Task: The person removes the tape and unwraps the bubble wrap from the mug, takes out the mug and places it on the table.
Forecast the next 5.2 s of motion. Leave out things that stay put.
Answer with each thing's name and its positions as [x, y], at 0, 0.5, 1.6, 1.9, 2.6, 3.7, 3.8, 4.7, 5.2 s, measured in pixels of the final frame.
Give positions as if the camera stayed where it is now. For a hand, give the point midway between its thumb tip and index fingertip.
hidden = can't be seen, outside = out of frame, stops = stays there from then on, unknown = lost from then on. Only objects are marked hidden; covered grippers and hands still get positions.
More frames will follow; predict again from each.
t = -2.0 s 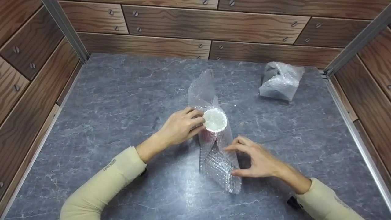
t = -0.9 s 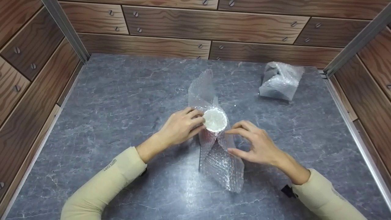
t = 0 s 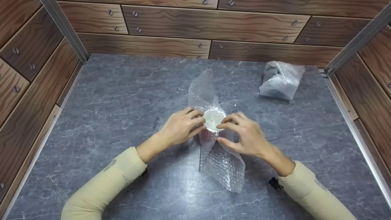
clear bubble wrap sheet: [214, 136] [214, 135] [214, 135] [215, 135] [217, 136] [222, 135] stops
right hand: [223, 136] [221, 137] [223, 136] [224, 136] [232, 133] [249, 132] [252, 132] [262, 131] [263, 134]

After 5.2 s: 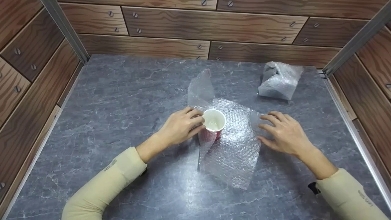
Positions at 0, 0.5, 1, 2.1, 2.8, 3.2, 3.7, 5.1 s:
right hand: [262, 134] [260, 139] [258, 141] [257, 138] [239, 128] [227, 125] [223, 125] [222, 126]

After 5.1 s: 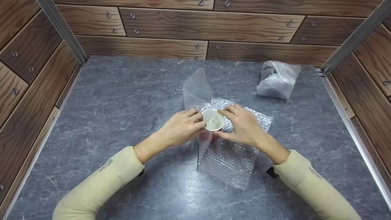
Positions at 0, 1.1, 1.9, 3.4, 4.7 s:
clear bubble wrap sheet: [219, 139] [218, 139] [217, 138] [217, 139] [209, 134]
left hand: [210, 130] [188, 136] [181, 140] [203, 143] [182, 150]

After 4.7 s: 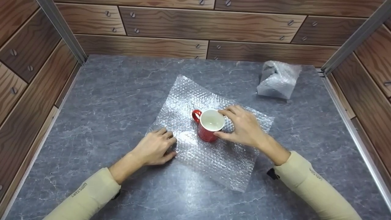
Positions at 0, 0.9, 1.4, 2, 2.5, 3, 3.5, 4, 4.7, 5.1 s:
red mug with white interior: [210, 126] [210, 126] [210, 126] [211, 127] [212, 128] [224, 123] [237, 125] [253, 125] [279, 121] [290, 119]
clear bubble wrap sheet: [209, 134] [209, 134] [208, 135] [208, 134] [208, 134] [208, 132] [204, 131] [200, 129] [196, 127] [196, 127]
left hand: [182, 150] [182, 152] [182, 152] [183, 152] [183, 152] [183, 152] [180, 150] [176, 150] [172, 148] [171, 147]
right hand: [222, 126] [220, 127] [217, 128] [216, 128] [218, 129] [229, 127] [240, 126] [257, 126] [283, 123] [296, 123]

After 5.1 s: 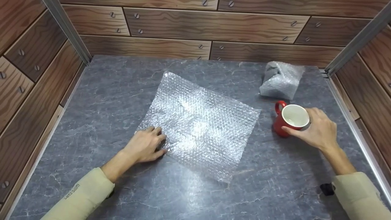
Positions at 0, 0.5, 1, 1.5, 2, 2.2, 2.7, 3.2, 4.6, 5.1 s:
red mug with white interior: [291, 120] [306, 126] [308, 128] [310, 131] [316, 137] [316, 151] stops
clear bubble wrap sheet: [197, 126] [197, 126] [197, 125] [196, 125] [196, 125] [196, 125] [196, 125] [196, 125] [189, 123] [185, 116]
left hand: [172, 146] [173, 146] [173, 147] [173, 147] [173, 147] [173, 147] [173, 147] [172, 148] [172, 144] [182, 149]
right hand: [295, 123] [307, 127] [310, 130] [313, 133] [316, 136] [320, 134] [302, 134] [258, 145] [220, 156] [210, 152]

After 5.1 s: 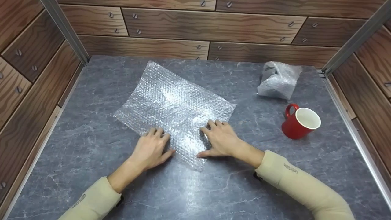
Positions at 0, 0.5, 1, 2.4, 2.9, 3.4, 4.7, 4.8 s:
clear bubble wrap sheet: [176, 112] [170, 109] [171, 109] [163, 105] [161, 103] [156, 102] [149, 99] [148, 99]
left hand: [178, 145] [188, 148] [185, 148] [161, 143] [157, 140] [170, 136] stops
right hand: [205, 144] [198, 141] [201, 134] [209, 128] [205, 131] [196, 135] [191, 130] [194, 127]

